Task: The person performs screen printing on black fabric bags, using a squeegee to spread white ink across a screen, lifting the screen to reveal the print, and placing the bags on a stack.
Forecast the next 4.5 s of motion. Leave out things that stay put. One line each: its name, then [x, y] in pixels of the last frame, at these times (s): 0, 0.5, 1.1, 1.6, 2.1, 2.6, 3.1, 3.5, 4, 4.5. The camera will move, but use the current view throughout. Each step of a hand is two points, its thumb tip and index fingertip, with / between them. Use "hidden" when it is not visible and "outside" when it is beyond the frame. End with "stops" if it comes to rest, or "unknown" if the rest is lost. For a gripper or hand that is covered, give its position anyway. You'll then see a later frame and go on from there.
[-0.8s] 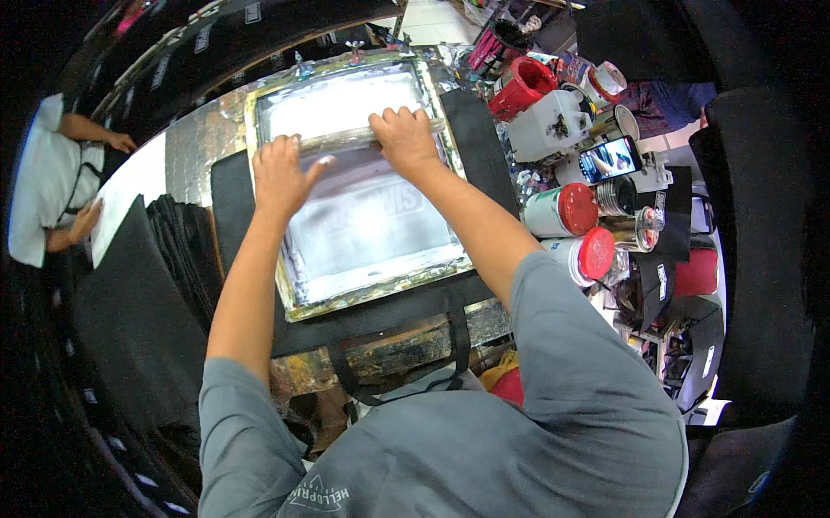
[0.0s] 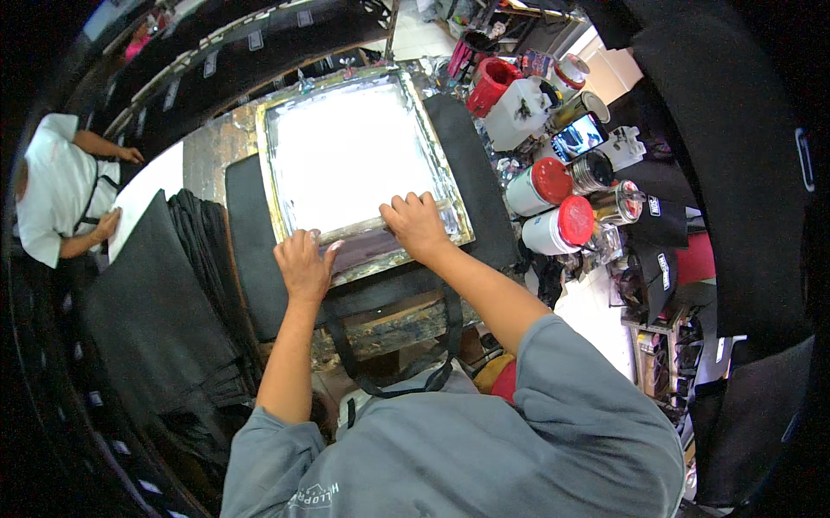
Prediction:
wooden squeegee: [359, 233] [366, 246] [328, 86] [334, 62] [344, 64] [312, 54] [324, 68] [325, 67] [324, 51] [327, 71]
framed printing screen: [357, 171] [357, 171] [320, 141] [306, 117] [319, 122] [299, 111] [301, 118] [299, 119] [298, 106] [309, 128]
black fabric bag: [376, 287] [376, 287] [368, 228] [320, 237] [172, 242] [128, 208] stops
black fabric bag: [156, 317] [156, 317] [156, 317] [156, 317] [156, 317] [156, 317] [154, 303] [140, 302] [215, 272] [325, 238]
left hand: [340, 247]/[312, 230] [306, 303]/[283, 289] [284, 293]/[242, 294] [143, 270]/[140, 270] [93, 298]/[77, 303] [250, 308]/[213, 292] [220, 299]/[201, 291] [192, 300]/[185, 284] [314, 248]/[312, 230] [454, 238]/[442, 218]
right hand: [398, 222]/[391, 211] [374, 259]/[394, 235] [317, 99]/[368, 73] [311, 72]/[368, 53] [324, 74]/[379, 57] [299, 63]/[359, 51] [311, 73]/[364, 56] [311, 79]/[364, 61] [306, 60]/[358, 44] [313, 81]/[359, 57]

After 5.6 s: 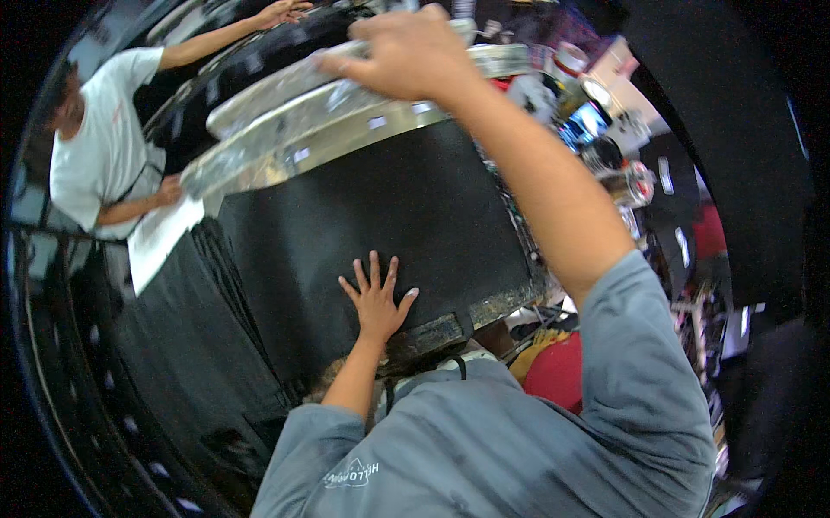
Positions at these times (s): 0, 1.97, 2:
wooden squeegee: [318, 71] [393, 234] [392, 230]
framed printing screen: [340, 119] [370, 181] [370, 180]
black fabric bag: [376, 240] [402, 296] [402, 296]
left hand: [414, 292]/[393, 259] [307, 304]/[347, 288] [309, 303]/[347, 289]
right hand: [321, 72]/[364, 45] [435, 225]/[419, 203] [434, 223]/[419, 203]

